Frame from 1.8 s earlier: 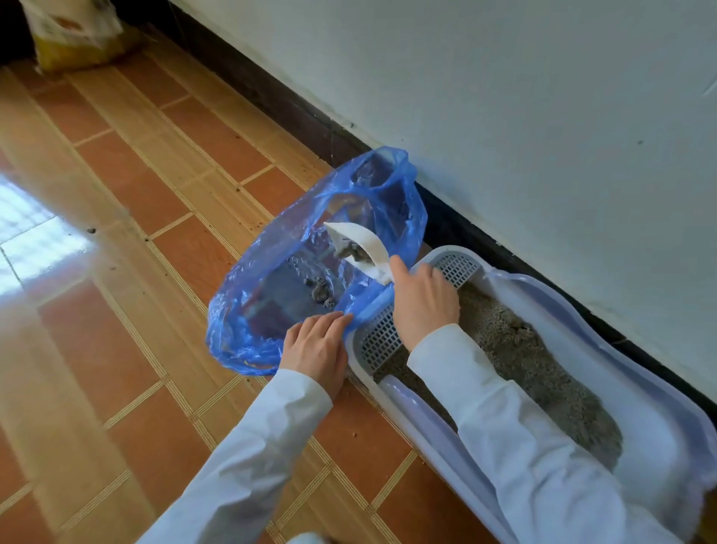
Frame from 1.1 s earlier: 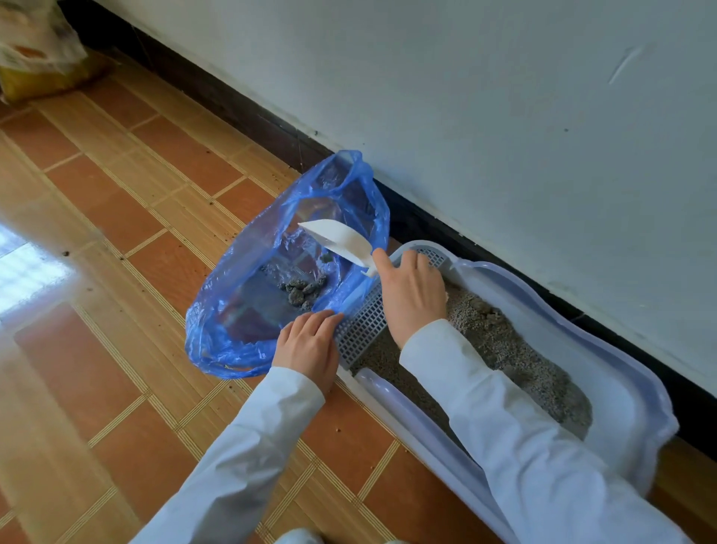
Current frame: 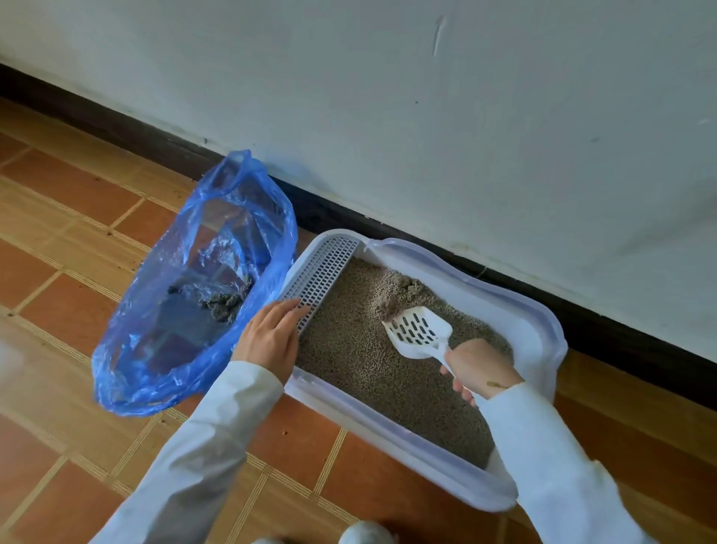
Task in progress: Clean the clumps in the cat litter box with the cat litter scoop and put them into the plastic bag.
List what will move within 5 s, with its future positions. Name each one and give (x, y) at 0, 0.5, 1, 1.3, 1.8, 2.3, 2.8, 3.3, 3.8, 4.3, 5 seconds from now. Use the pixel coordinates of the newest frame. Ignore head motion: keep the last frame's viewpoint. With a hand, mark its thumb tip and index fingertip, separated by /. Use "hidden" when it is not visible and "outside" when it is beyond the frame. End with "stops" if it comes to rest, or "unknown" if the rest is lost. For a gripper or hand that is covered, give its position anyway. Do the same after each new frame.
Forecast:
white slotted litter scoop: (429, 343) (410, 324) (391, 317) (388, 314) (411, 317) (316, 280) (239, 259) (285, 249) (403, 314) (374, 297) (364, 297)
left hand: (291, 325)/(302, 311) (288, 332)/(298, 319) (286, 329)/(296, 317) (282, 331)/(292, 319) (271, 337)/(285, 314) (256, 336)/(268, 321) (237, 342)/(255, 325) (248, 336)/(266, 322) (273, 334)/(288, 321) (265, 338)/(280, 322) (271, 332)/(285, 318)
right hand: (445, 348)/(444, 373) (422, 342)/(411, 351) (400, 338)/(392, 343) (397, 335)/(389, 341) (426, 344)/(417, 352) (335, 301)/(330, 306) (275, 265)/(265, 247) (312, 271)/(315, 267) (425, 329)/(417, 344) (390, 303)/(381, 313) (377, 321)/(369, 327)

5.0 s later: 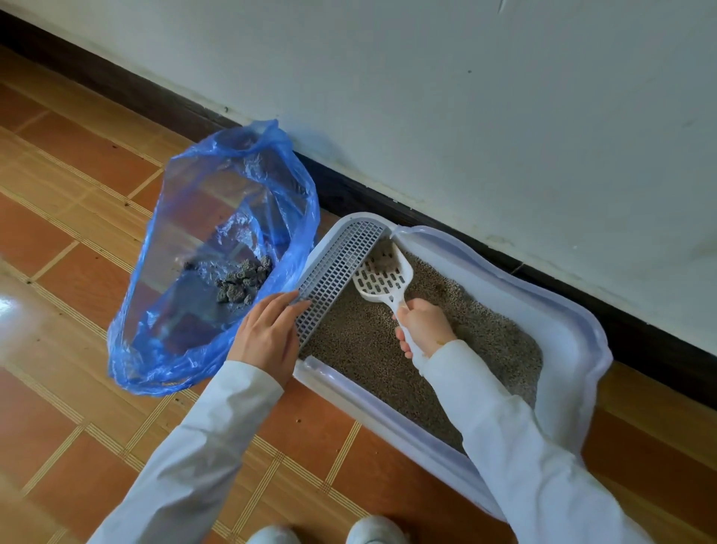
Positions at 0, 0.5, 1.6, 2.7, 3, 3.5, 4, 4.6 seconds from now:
white slotted litter scoop: (389, 288) (434, 312) (264, 252) (499, 384) (491, 373) (465, 345) (474, 346) (430, 309)
left hand: (290, 320)/(304, 305) (298, 324)/(310, 309) (268, 329)/(284, 315) (326, 317)/(338, 306) (327, 321)/(337, 310) (325, 321)/(335, 311) (321, 320)/(333, 308) (293, 315)/(306, 303)
right hand: (401, 314)/(393, 320) (449, 334)/(438, 345) (294, 269)/(296, 258) (533, 405)/(524, 419) (515, 384)/(514, 402) (471, 354)/(467, 374) (489, 373)/(475, 382) (452, 331)/(436, 341)

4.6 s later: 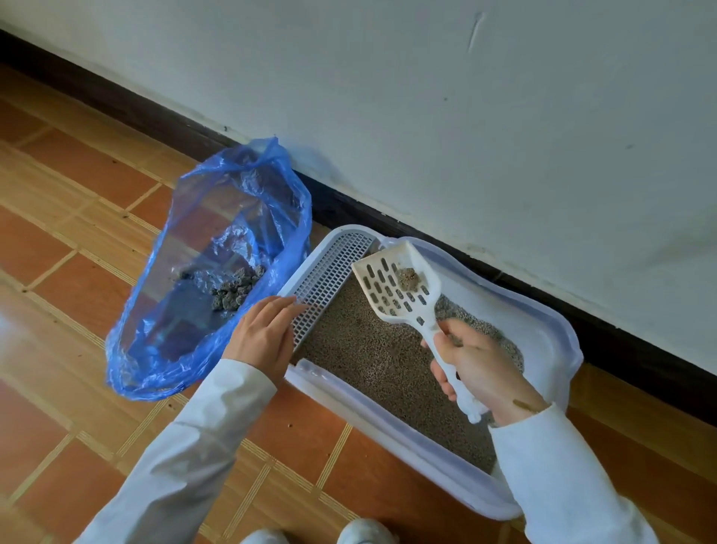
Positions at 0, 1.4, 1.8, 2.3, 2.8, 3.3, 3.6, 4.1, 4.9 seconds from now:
white slotted litter scoop: (416, 312) (394, 306) (469, 372) (495, 372) (478, 363) (436, 354) (432, 332) (420, 333) (415, 325)
left hand: (287, 319)/(299, 309) (303, 322)/(315, 311) (323, 321)/(333, 309) (324, 320)/(334, 311) (318, 321)/(331, 310) (315, 322)/(326, 309) (309, 322)/(320, 309) stops
right hand: (435, 332)/(421, 342) (422, 327)/(417, 339) (479, 393)/(469, 401) (495, 387)/(487, 382) (481, 393)/(473, 378) (454, 380)/(435, 376) (435, 349)/(428, 349) (421, 358)/(409, 361) (413, 350)/(404, 343)

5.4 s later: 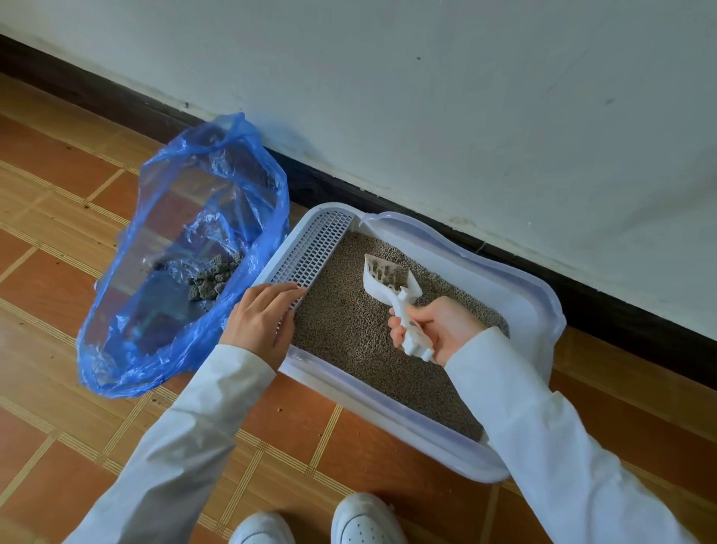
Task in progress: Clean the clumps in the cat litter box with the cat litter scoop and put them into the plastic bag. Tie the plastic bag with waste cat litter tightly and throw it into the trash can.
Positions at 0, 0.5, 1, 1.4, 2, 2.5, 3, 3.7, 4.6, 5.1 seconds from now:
white slotted litter scoop: (397, 297) (387, 296) (398, 305) (394, 303) (242, 240) (186, 248) (372, 270) (415, 335) (369, 335) (369, 335)
blue plastic bag: (186, 258) (186, 258) (186, 258) (186, 258) (169, 253) (170, 257) (178, 247) (192, 248) (163, 263) (155, 260)
left hand: (289, 306)/(301, 292) (286, 304)/(299, 291) (285, 304)/(299, 290) (281, 305)/(297, 290) (210, 320)/(212, 303) (192, 347)/(216, 318) (225, 327)/(249, 299) (262, 331)/(285, 305) (164, 368)/(158, 338) (80, 337)/(96, 338)
right hand: (402, 316)/(391, 314) (391, 323)/(381, 330) (410, 336)/(395, 331) (409, 333)/(392, 330) (286, 258)/(270, 258) (246, 260)/(238, 245) (403, 294)/(399, 307) (423, 391)/(430, 350) (202, 150)/(189, 115) (174, 137)/(187, 134)

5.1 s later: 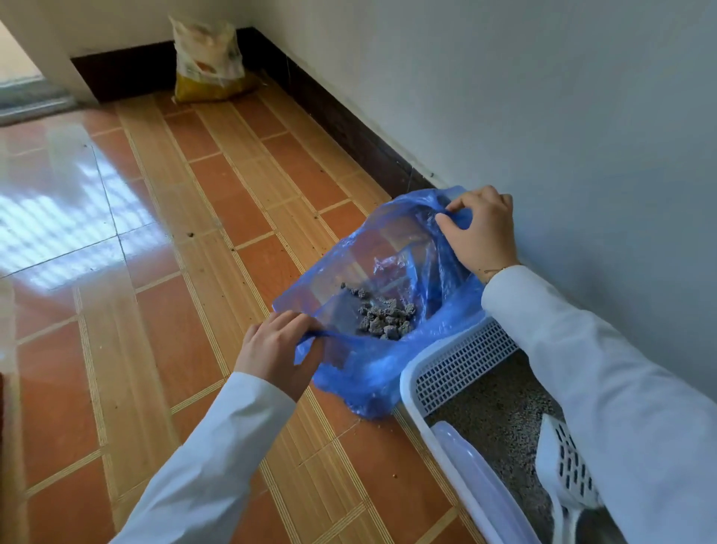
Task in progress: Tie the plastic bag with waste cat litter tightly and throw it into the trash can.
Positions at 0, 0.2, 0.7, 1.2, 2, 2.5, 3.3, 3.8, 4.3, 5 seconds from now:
blue plastic bag: (383, 301) (390, 300) (427, 191) (391, 254) (375, 278) (379, 277) (370, 275) (377, 288) (371, 327) (370, 322)
left hand: (320, 339)/(322, 342) (331, 262)/(335, 266) outside (356, 49)/(368, 44) (394, 106)/(400, 110) (390, 81)/(429, 71) (377, 115)/(400, 135) (294, 185)/(309, 183) (246, 282)/(260, 276) (278, 212)/(299, 206)
right hand: (441, 214)/(449, 214) (436, 178)/(445, 183) outside (467, 48)/(445, 28) (386, 121)/(372, 96) (426, 89)/(416, 106) (406, 80)/(422, 148) (488, 180)/(467, 203) (517, 288)/(506, 306) (503, 200)/(485, 219)

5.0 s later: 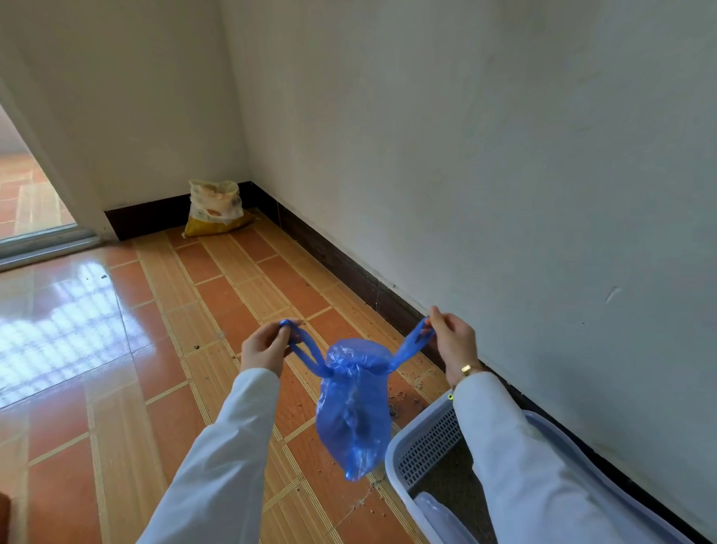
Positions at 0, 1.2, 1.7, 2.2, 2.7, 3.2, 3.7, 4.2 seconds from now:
blue plastic bag: (354, 404) (368, 395) (369, 389) (362, 381) (361, 313) hidden hidden hidden
left hand: (285, 329)/(301, 325) (353, 329)/(355, 329) (348, 323)/(350, 322) (343, 323)/(344, 320) (337, 272)/(337, 267) unknown
right hand: (433, 310)/(424, 323) (373, 313)/(354, 304) (386, 323)/(373, 313) (387, 322)/(387, 316) (390, 276)/(386, 265) unknown

